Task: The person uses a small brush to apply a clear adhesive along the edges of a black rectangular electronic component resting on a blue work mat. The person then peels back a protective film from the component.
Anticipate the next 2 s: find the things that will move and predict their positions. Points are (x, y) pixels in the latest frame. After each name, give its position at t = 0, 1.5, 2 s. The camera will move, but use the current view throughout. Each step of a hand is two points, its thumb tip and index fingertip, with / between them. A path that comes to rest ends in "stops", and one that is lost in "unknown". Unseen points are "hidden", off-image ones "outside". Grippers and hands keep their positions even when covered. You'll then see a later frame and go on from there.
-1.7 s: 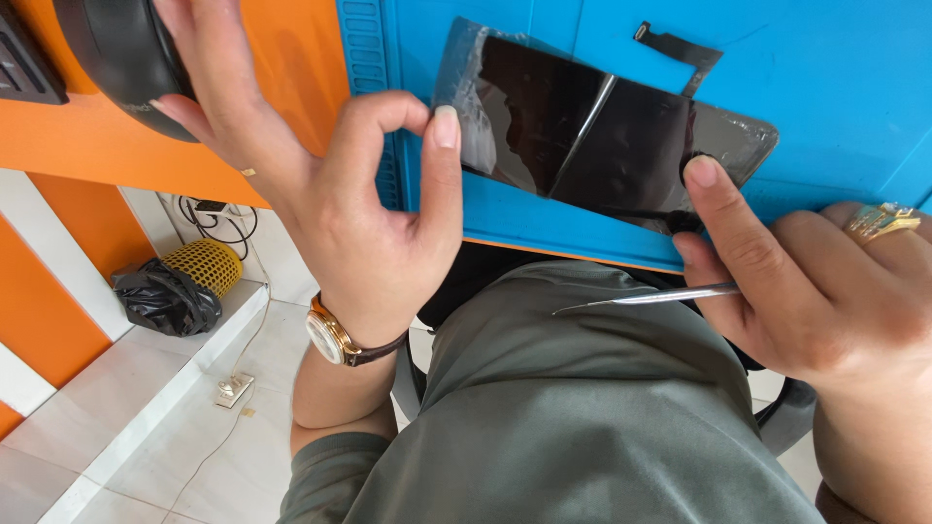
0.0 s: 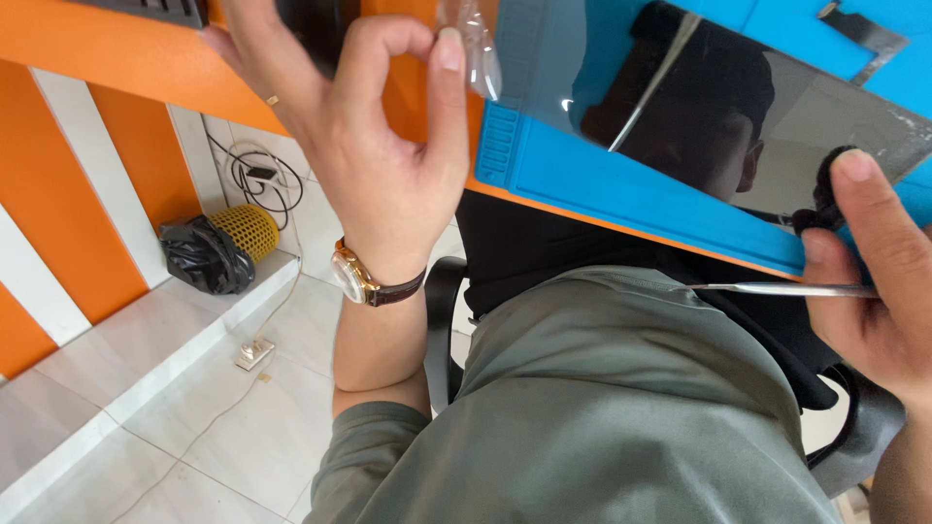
tinted transparent protective film: (597, 76) (502, 15) (499, 15)
thin metal hand tool: (798, 290) (782, 274) (777, 272)
left hand: (444, 40)/(429, 63) (373, 7)/(363, 60) (378, 19)/(373, 64)
right hand: (812, 251)/(846, 169) (829, 236)/(859, 154) (829, 236)/(858, 152)

